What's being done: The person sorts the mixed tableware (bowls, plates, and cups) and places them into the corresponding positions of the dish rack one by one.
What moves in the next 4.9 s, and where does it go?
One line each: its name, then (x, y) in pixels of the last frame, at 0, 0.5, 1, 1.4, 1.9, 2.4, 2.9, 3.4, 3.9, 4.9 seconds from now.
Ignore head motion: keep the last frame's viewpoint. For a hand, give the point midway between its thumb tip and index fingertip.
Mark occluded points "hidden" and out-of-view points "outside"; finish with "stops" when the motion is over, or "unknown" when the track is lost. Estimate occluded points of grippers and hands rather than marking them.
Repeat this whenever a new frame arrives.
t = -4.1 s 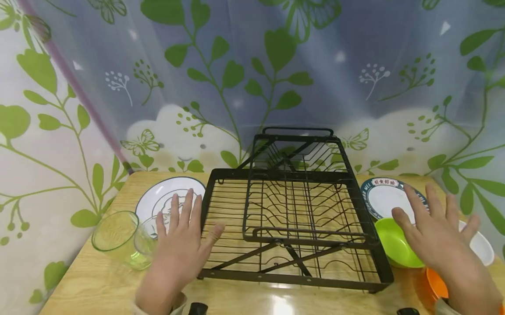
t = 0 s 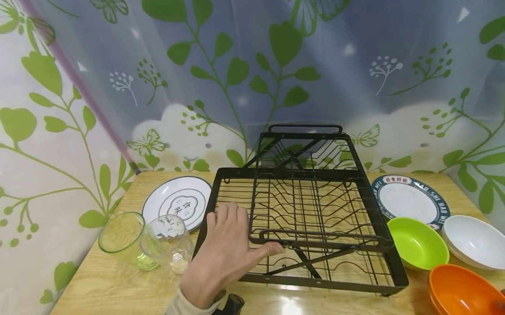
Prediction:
orange plastic bowl: hidden hidden (426, 246) (401, 221) (360, 216) (348, 210) (352, 210) (350, 209) (347, 215) (347, 219)

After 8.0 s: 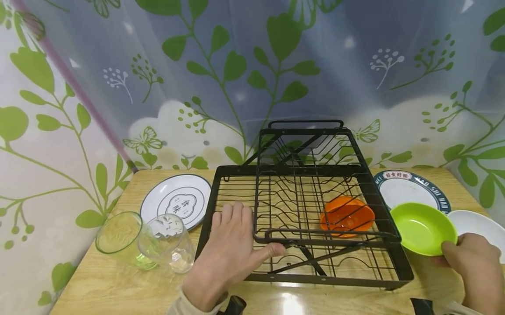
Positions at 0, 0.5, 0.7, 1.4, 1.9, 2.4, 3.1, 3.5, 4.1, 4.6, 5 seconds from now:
lime green plastic bowl: hidden (424, 217) (421, 208) (399, 205) (378, 220) (353, 218) (348, 224) (350, 225) (353, 229) stops
white bowl: (478, 228) (478, 228) (478, 228) (478, 228) (478, 228) (478, 228) (478, 228) (478, 228) (478, 228) (484, 238) (488, 246)

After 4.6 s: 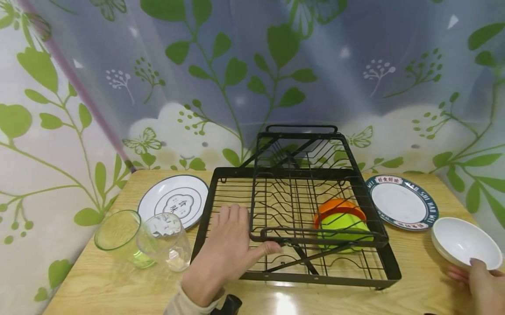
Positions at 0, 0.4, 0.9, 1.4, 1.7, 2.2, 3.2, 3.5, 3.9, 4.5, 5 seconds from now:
white bowl: (456, 238) (456, 241) (438, 236) (416, 241) (399, 243) (368, 246) (349, 246) stops

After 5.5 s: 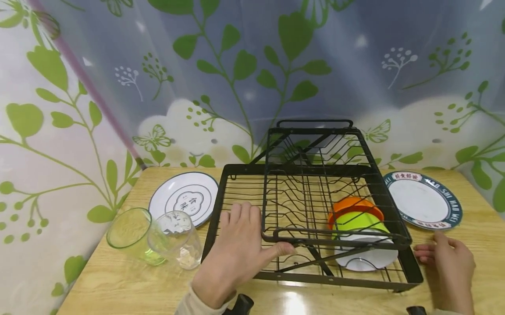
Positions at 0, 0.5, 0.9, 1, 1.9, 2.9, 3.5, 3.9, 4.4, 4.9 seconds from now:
white plate with teal lettered rim: (421, 200) (422, 202) (421, 206) (421, 206) (437, 185) (430, 168) (425, 160) (416, 160) (403, 160) (395, 161)
right hand: (426, 228) (419, 229) (420, 229) (421, 227) (456, 210) (454, 195) (456, 189) (449, 187) (443, 186) (434, 187)

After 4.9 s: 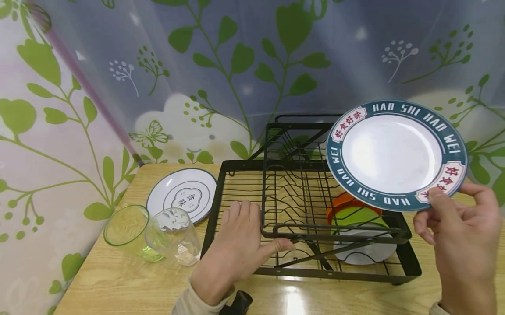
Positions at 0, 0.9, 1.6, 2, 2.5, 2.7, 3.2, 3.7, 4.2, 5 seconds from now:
white plate with teal lettered rim: (396, 156) (385, 154) (382, 150) (382, 149) (380, 148) (378, 149) (371, 155) (367, 161) (361, 167) (352, 180)
right hand: (433, 182) (420, 182) (415, 182) (413, 182) (413, 181) (412, 181) (410, 181) (408, 182) (406, 184) (403, 187)

